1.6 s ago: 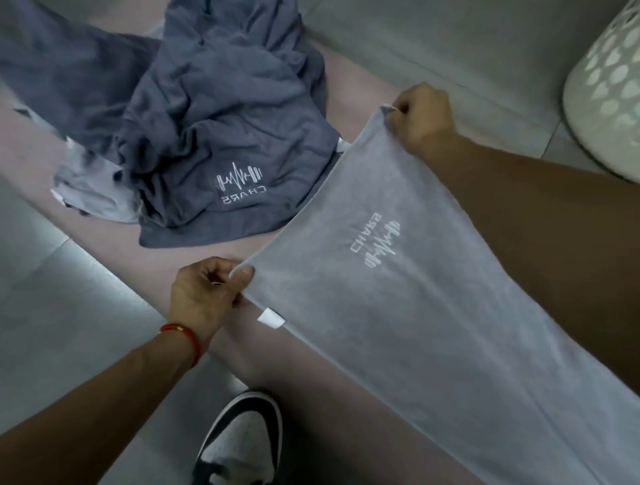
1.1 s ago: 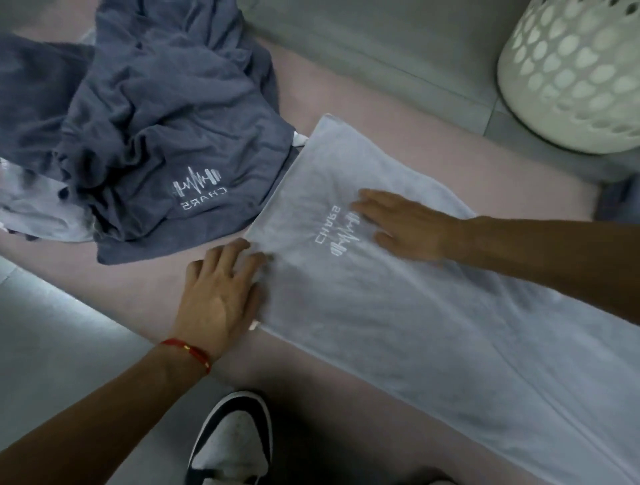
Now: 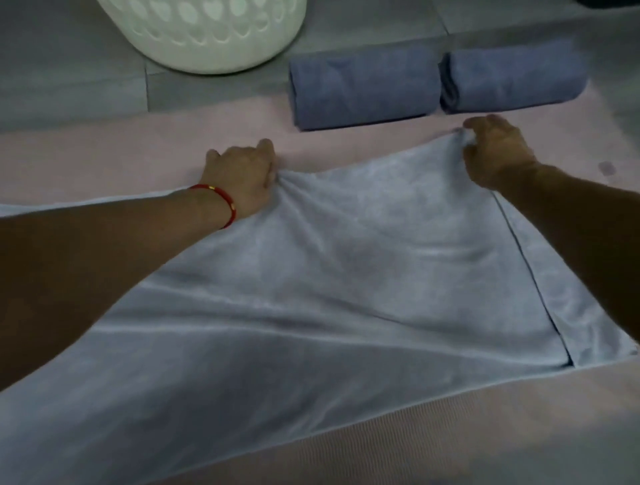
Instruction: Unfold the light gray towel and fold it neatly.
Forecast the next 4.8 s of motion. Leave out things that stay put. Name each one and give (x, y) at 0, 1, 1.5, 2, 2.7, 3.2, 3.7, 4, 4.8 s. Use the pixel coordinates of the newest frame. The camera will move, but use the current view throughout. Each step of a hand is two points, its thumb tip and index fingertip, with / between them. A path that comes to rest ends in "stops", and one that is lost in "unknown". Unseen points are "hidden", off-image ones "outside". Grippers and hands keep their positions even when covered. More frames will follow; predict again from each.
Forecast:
light gray towel: (255, 305) (284, 285) (298, 307) (268, 270) (234, 293) (245, 309) (231, 326) (203, 342) (271, 309)
left hand: (265, 175)/(265, 167) (285, 161)/(286, 151) (352, 204)/(354, 165) (374, 273)/(375, 246) (354, 439)/(357, 440) outside/(36, 457) outside outside (10, 225)/(29, 191)
right hand: (464, 144)/(470, 126) (515, 128)/(528, 113) (518, 131)/(523, 117) (578, 281)/(604, 281) (407, 351)/(384, 304) (199, 465)/(174, 446) outside outside (77, 446)/(90, 438)

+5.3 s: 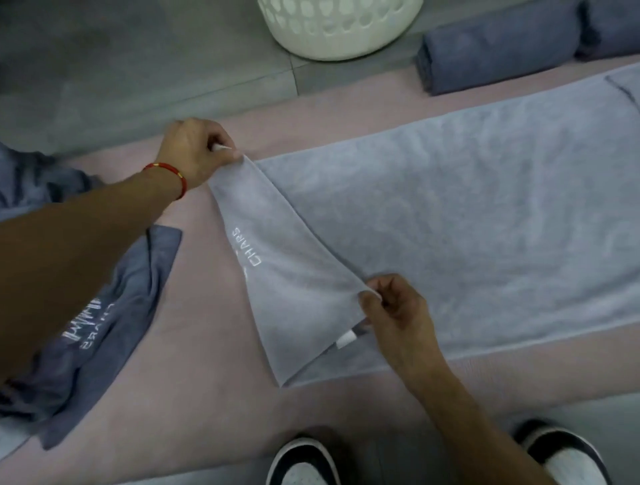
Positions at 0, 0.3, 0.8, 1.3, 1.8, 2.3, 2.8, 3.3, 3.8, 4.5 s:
light gray towel: (440, 235) (507, 223) (558, 220) (573, 209) (557, 207) (630, 128) outside outside (284, 127) (314, 218)
left hand: (237, 155)/(227, 153) (370, 80)/(357, 80) outside outside outside outside outside outside (145, 192)/(137, 193) (219, 334)/(209, 322)
right hand: (365, 296)/(365, 299) (560, 277)/(554, 275) outside outside outside outside outside unknown

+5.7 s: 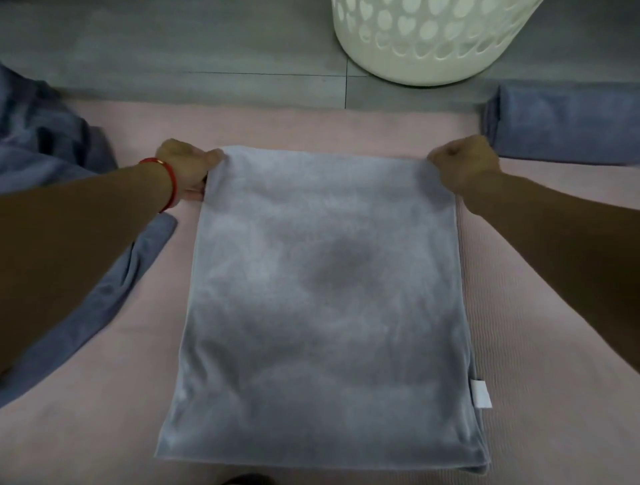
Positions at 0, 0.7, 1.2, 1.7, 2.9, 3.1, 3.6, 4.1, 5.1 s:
light gray towel: (328, 300) (325, 302) (325, 295) (326, 288) (324, 285) (319, 284) (316, 290) (315, 299) (310, 325)
left hand: (223, 153)/(216, 163) (219, 142)/(215, 160) (213, 143)/(209, 151) (214, 144)/(209, 156) (258, 224)/(251, 191) (252, 311)/(247, 269) (185, 414)/(178, 374) (184, 426)/(163, 393) (149, 430)/(175, 401)
right hand: (434, 150)/(436, 161) (411, 188)/(405, 181) (459, 133)/(440, 134) (437, 137)/(437, 144) (386, 223)/(387, 186) (400, 330)/(401, 279) (451, 393)/(469, 364) (452, 417)/(470, 420) (487, 429)/(469, 384)

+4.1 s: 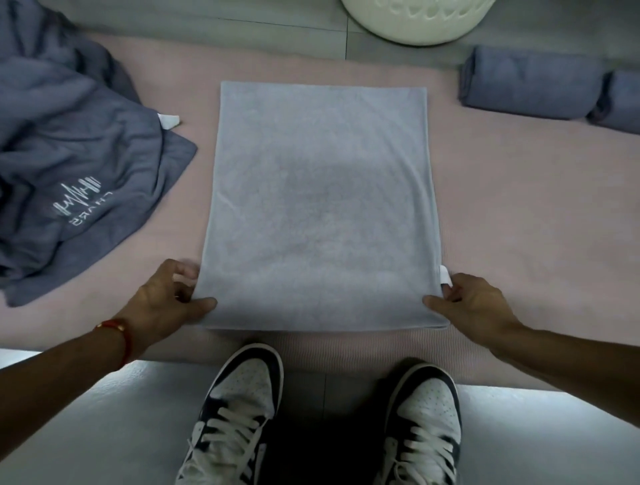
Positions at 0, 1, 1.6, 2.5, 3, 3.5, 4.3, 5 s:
light gray towel: (323, 205) (324, 209) (328, 195) (326, 187) (327, 184) (323, 185) (320, 181) (290, 178)
left hand: (214, 304)/(196, 278) (204, 274)/(216, 268) (220, 150)/(218, 157) (222, 124)/(208, 120) (286, 166)/(278, 133) (297, 218)/(296, 186) (366, 207)/(372, 174) (275, 132)/(298, 143)
right hand: (426, 297)/(440, 298) (451, 279)/(440, 266) (438, 146)/(435, 165) (420, 131)/(434, 119) (398, 152)/(409, 122) (412, 175)/(434, 153) (415, 157)/(416, 166) (288, 137)/(287, 132)

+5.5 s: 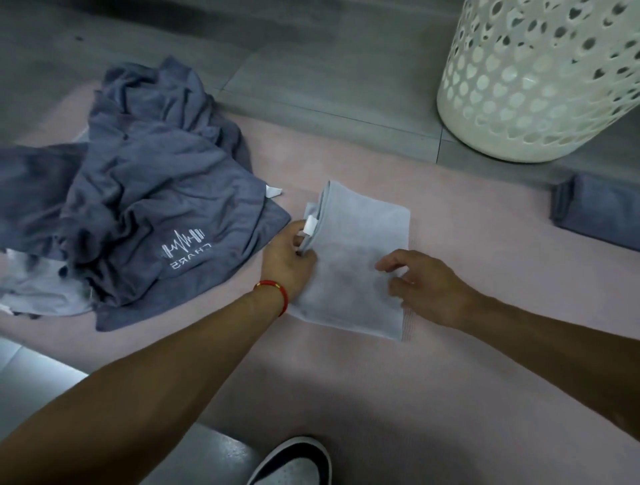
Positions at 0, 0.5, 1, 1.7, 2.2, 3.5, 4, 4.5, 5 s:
light gray towel: (352, 262) (348, 267) (349, 269) (454, 316) (447, 308) (453, 328) (442, 313) (439, 316) (442, 320)
left hand: (309, 255)/(317, 232) (306, 264)/(294, 256) (306, 289)/(297, 276) (420, 259)/(414, 236) (445, 316)/(444, 270) (393, 311)/(403, 308) (385, 295)/(377, 280) (385, 297)/(378, 292) (391, 301)/(383, 288)
right hand: (395, 282)/(378, 269) (392, 255)/(398, 228) (378, 225)/(394, 219) (533, 342)/(550, 323) (452, 309)/(453, 261) (514, 330)/(509, 335) (484, 319)/(480, 284) (504, 300)/(489, 290) (501, 319)/(503, 326)

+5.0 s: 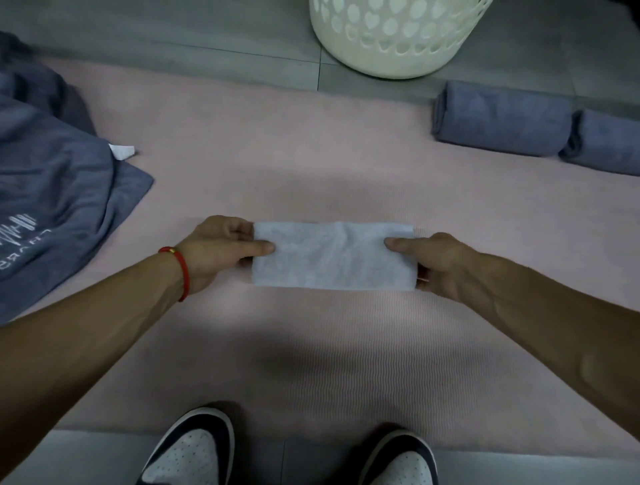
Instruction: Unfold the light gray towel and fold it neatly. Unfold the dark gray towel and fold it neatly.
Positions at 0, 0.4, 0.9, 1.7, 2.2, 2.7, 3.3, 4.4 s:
light gray towel: (334, 256) (363, 146) (364, 101) (369, 100) (352, 101) stops
dark gray towel: (50, 190) (50, 190) (50, 190) (50, 190) (50, 190) outside (45, 253) (219, 263)
left hand: (272, 249)/(267, 237) (299, 134)/(294, 137) (319, 78)/(305, 80) (354, 119)/(352, 84) (131, 262)/(131, 221) outside (11, 249)/(5, 219) (142, 212)/(146, 190)
right hand: (384, 242)/(392, 249) (420, 125)/(424, 138) (420, 102)/(437, 88) (369, 119)/(382, 90) (202, 221)/(202, 187) (40, 249)/(3, 229) (134, 225)/(122, 206) (218, 222)/(209, 185)

